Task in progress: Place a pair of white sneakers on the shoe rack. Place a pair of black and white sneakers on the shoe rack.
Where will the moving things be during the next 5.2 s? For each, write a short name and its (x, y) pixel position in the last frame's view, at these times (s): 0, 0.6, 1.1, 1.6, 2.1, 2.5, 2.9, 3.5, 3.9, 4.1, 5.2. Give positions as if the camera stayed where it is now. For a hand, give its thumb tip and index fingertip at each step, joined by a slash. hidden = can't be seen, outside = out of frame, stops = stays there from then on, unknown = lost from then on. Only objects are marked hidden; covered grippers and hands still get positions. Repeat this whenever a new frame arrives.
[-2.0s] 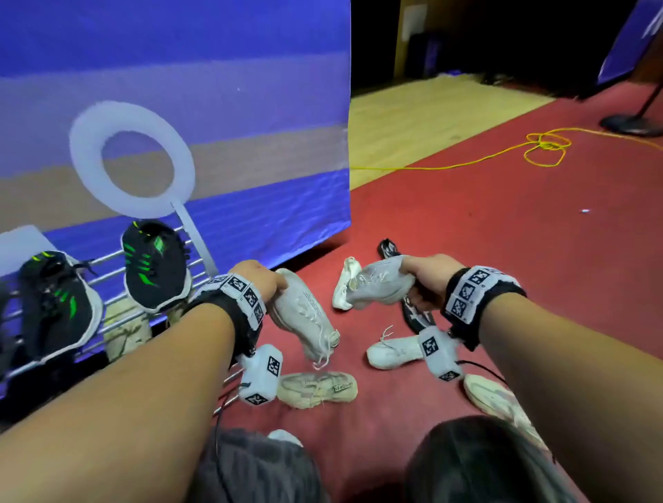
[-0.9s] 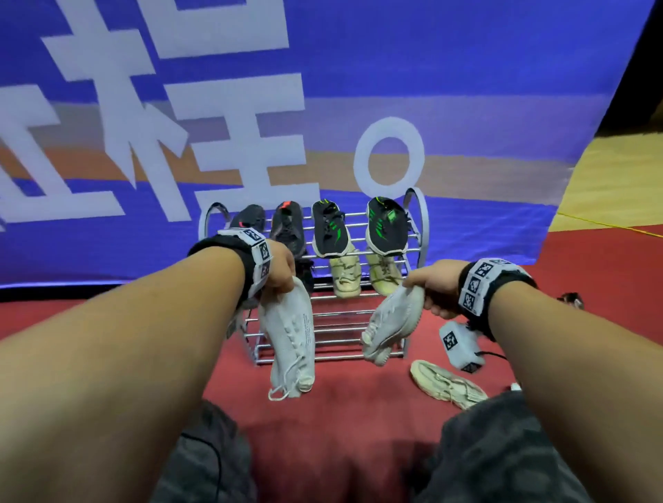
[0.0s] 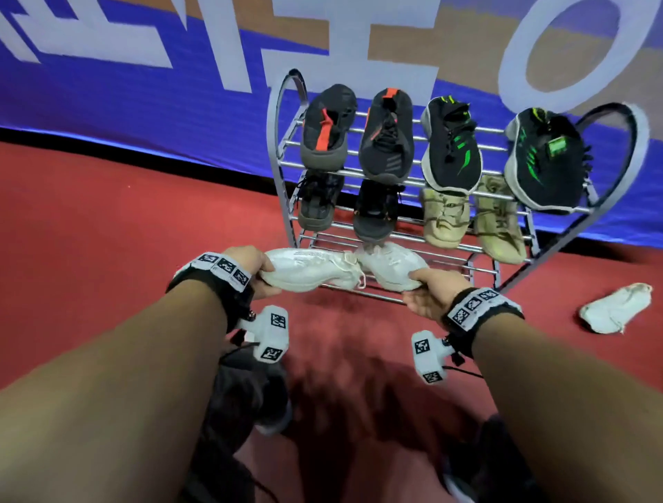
white sneaker: (309, 269) (317, 244) (329, 248) (331, 241) (330, 240) (330, 240) (330, 240) (330, 240) (330, 240) hidden hidden
white sneaker: (392, 265) (384, 259) (365, 259) (364, 256) (371, 256) (371, 256) (371, 256) (371, 256) (371, 256) hidden hidden
left hand: (267, 276)/(270, 273) (305, 266)/(306, 258) (320, 278)/(325, 278) (322, 271)/(322, 264) (326, 271)/(326, 272) (331, 269)/(333, 271) (359, 235)/(360, 241) (509, 174)/(475, 155) (650, 147)/(602, 109) outside outside/(660, 311)
right hand: (406, 278)/(407, 289) (384, 281)/(385, 272) (360, 281)/(355, 285) (361, 280)/(361, 272) (361, 278)/(357, 280) (376, 280)/(374, 284) (406, 257)/(418, 264) (617, 213)/(640, 231) outside outside outside

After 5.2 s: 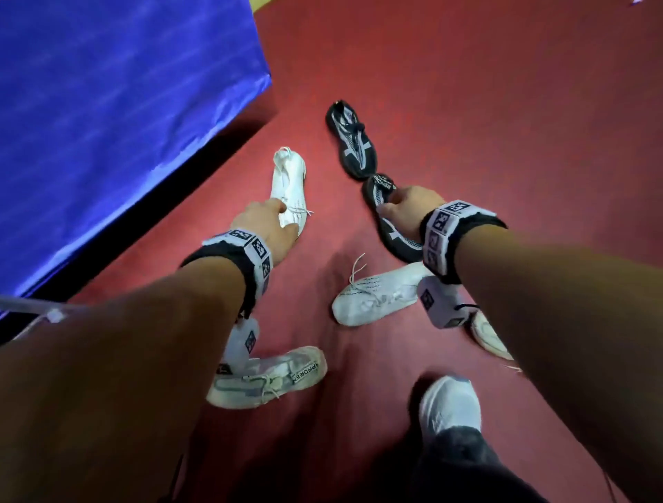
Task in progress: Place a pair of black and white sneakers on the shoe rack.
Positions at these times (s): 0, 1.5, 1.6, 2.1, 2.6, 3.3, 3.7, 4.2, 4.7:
black and white sneaker: (351, 139) (336, 143) (332, 144) (319, 141) (320, 142) (339, 172) (314, 194) (305, 181) (291, 195)
white knit sneaker: (289, 189) (291, 191) (291, 191) (281, 193) (280, 193) (282, 187) (274, 206) stops
left hand: (294, 225)/(282, 207) (277, 215)/(289, 203) (275, 211)/(285, 201) (293, 233)/(289, 223) (291, 236)/(289, 224) (297, 234)/(287, 220) (293, 196)/(272, 184) (302, 201)/(283, 174) (286, 214)/(260, 215)
right hand: (380, 210)/(389, 209) (341, 161)/(341, 167) (336, 160)/(336, 164) (315, 162)/(317, 166) (323, 167)/(315, 143) (330, 180)/(321, 182) (324, 195)/(321, 192) (344, 157)/(345, 152) (355, 216)/(360, 204)

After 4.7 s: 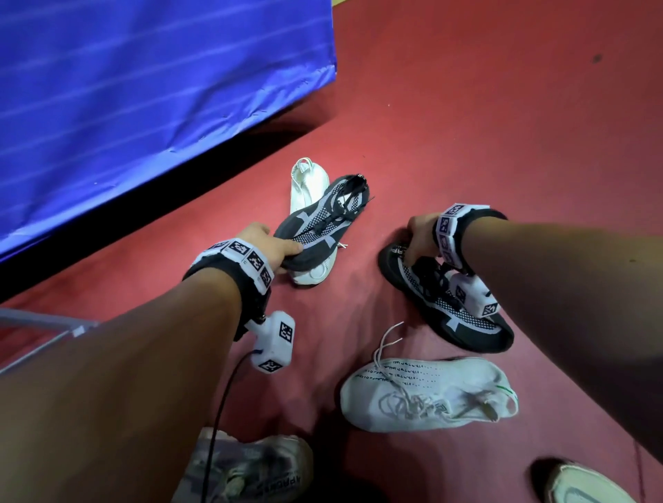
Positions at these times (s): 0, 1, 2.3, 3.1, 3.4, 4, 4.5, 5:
black and white sneaker: (323, 222) (335, 211) (287, 218) (276, 337) (232, 459) hidden hidden hidden
black and white sneaker: (443, 297) (384, 177) (352, 158) (368, 295) (368, 362) hidden hidden hidden
left hand: (310, 247)/(279, 238) (323, 193)/(321, 191) (261, 212)/(263, 202) (258, 322)/(263, 308) (215, 400)/(224, 388) unknown
right hand: (402, 269)/(412, 252) (363, 175)/(382, 156) (388, 158)/(392, 173) (366, 354)/(374, 341) (359, 404)/(372, 389) unknown

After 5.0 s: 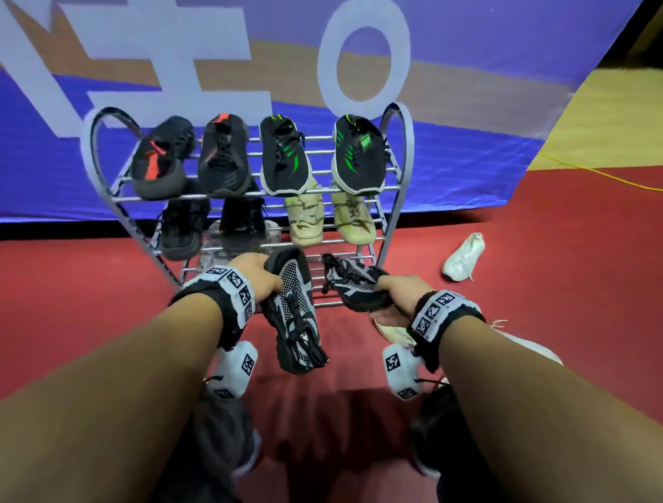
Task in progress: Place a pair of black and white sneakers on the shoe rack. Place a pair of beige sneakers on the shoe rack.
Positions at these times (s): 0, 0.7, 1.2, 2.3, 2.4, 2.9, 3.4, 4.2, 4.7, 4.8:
black and white sneaker: (295, 309) (300, 288) (318, 282) (314, 251) (314, 251) hidden hidden hidden hidden hidden
black and white sneaker: (356, 282) (349, 258) (351, 262) (351, 262) (351, 262) hidden hidden hidden hidden hidden
beige sneaker: (595, 459) (595, 459) (595, 459) (595, 459) (595, 459) (595, 459) (595, 459) (595, 459) (573, 439) (527, 398)
left hand: (282, 287)/(280, 282) (289, 281)/(275, 276) (303, 268)/(295, 272) (321, 275)/(319, 278) (334, 271)/(332, 273) (481, 224)/(477, 223) (620, 260)/(622, 261) (493, 328)/(495, 327) (447, 332)/(450, 332) (450, 335)/(452, 337)
right hand: (374, 290)/(377, 298) (349, 265)/(351, 268) (324, 296)/(325, 310) (359, 275)/(362, 280) (381, 267)/(384, 272) (627, 256)/(634, 261) outside (597, 420)/(607, 432) (557, 399)/(557, 402) (531, 374)/(536, 385)

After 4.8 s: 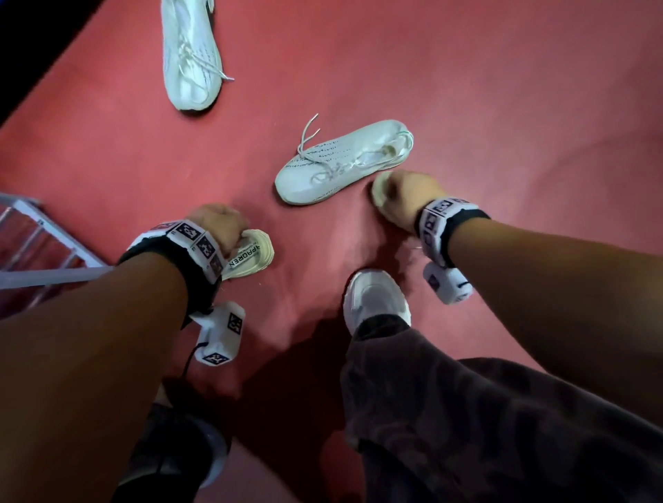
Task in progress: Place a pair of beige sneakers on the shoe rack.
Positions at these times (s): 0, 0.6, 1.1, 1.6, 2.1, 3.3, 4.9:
beige sneaker: (242, 256) (230, 257) (227, 257) (208, 244) (206, 244) outside outside
beige sneaker: (399, 197) (378, 242) (316, 167) (322, 174) (321, 178) (94, 9) (59, 358)
left hand: (246, 228)/(248, 235) (231, 243)/(214, 227) (199, 262)/(189, 261) (187, 251)/(189, 257) (233, 262)/(238, 263) unknown
right hand: (379, 192)/(392, 202) (375, 235)/(374, 221) (318, 165)/(331, 161) (316, 168)/(323, 167) (311, 168)/(323, 169) unknown

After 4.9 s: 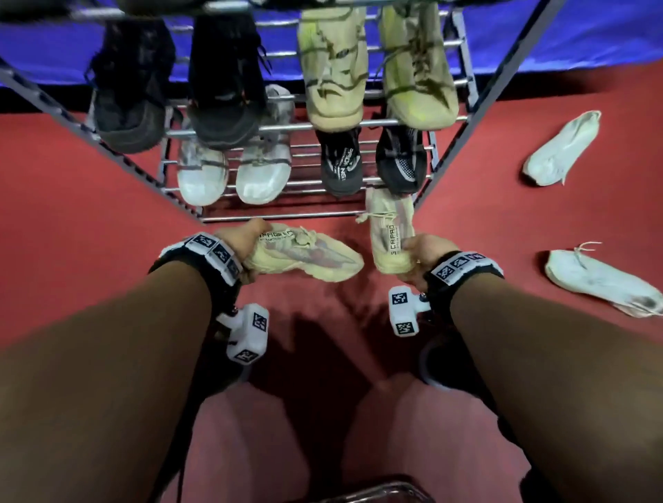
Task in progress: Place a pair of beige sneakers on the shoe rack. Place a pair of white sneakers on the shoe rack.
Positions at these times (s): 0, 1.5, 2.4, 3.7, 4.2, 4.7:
beige sneaker: (305, 253) (352, 220) (341, 207) stops
beige sneaker: (391, 228) (387, 199) stops
left hand: (274, 228)/(265, 248) (354, 237)/(336, 208) (349, 225)/(346, 226) outside outside (556, 246)/(553, 249)
right hand: (399, 246)/(400, 242) (354, 244)/(354, 227) (389, 233)/(393, 233) outside outside outside/(660, 293)

